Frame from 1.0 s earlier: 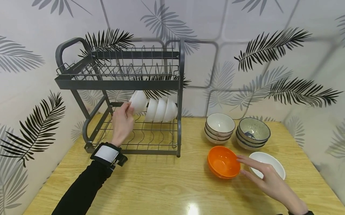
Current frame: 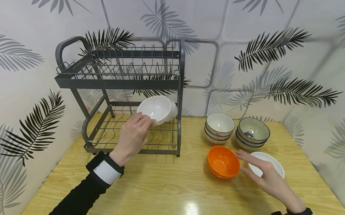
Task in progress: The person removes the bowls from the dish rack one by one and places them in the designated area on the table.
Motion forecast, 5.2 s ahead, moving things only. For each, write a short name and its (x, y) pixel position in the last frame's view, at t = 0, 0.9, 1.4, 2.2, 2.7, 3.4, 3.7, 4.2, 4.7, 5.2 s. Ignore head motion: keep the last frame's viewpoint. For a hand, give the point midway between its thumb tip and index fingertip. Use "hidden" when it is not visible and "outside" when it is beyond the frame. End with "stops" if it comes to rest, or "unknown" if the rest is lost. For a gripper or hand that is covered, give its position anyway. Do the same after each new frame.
white bowl: (154, 110) (185, 137) (193, 147) (214, 151) (243, 149) (269, 156) (269, 161) (265, 164) stops
left hand: (152, 123) (177, 148) (184, 156) (189, 154) (177, 148) (168, 144) (167, 144) (166, 143) (161, 134) (153, 123)
right hand: (233, 159) (209, 150) (200, 159) (217, 164) (241, 166) (263, 169) (262, 173) (257, 173) (248, 163) (234, 159)

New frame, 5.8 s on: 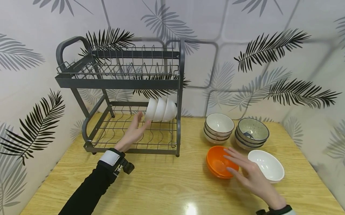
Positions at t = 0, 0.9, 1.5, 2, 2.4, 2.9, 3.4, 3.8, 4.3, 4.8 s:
white bowl: (151, 110) (152, 109) (151, 110) (147, 109) (142, 109) (139, 111) (145, 117) (154, 123) (171, 135) (185, 149)
left hand: (148, 115) (152, 111) (149, 113) (145, 111) (140, 111) (138, 116) (143, 124) (150, 130) (165, 143) (176, 156)
right hand: (222, 159) (215, 159) (216, 160) (217, 159) (217, 159) (217, 157) (216, 155) (212, 151) (202, 143) (192, 152)

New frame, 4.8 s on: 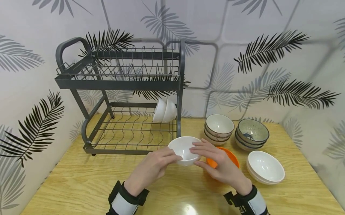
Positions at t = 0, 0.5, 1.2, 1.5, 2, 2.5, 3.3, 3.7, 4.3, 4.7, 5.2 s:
white bowl: (185, 150) (186, 153) (217, 149) (234, 149) (256, 153) (269, 162) (268, 165) stops
left hand: (176, 157) (178, 161) (183, 153) stops
right hand: (192, 153) (192, 164) (219, 161) (233, 161) (251, 165) (262, 173) (251, 167) (239, 157) (212, 147) (198, 142) (191, 144)

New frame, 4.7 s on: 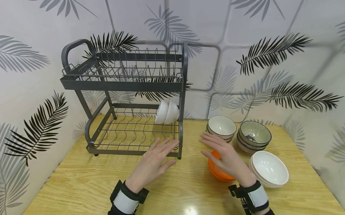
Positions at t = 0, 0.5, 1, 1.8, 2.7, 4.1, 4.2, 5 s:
white bowl: (162, 112) (162, 112) (162, 112) (163, 110) (164, 112) (172, 125) (174, 127) (188, 144)
left hand: (177, 148) (169, 141) (160, 120) (164, 112) (161, 112) (167, 129) (169, 131) (183, 147)
right hand: (200, 143) (193, 145) (194, 145) (195, 144) (195, 144) (198, 142) stops

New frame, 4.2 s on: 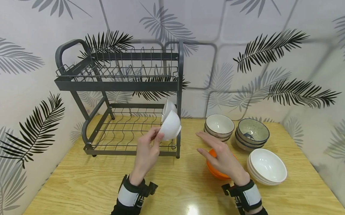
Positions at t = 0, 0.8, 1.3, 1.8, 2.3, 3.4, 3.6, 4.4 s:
white bowl: (170, 127) (185, 143) (186, 146) (189, 145) (194, 140) (247, 147) (258, 150) (271, 166)
left hand: (166, 130) (180, 146) (179, 148) (181, 149) (179, 138) unknown
right hand: (196, 139) (196, 139) (193, 150) (195, 155) (196, 152) (243, 160) (252, 163) (264, 177)

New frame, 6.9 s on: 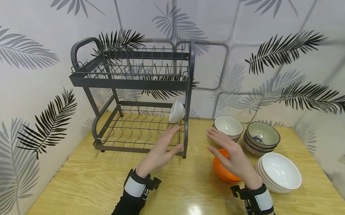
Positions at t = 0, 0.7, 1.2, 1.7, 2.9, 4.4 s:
white bowl: (177, 112) (177, 112) (177, 112) (179, 110) (177, 111) (171, 117)
left hand: (182, 133) (174, 115) (175, 113) (178, 114) (174, 111) (165, 118)

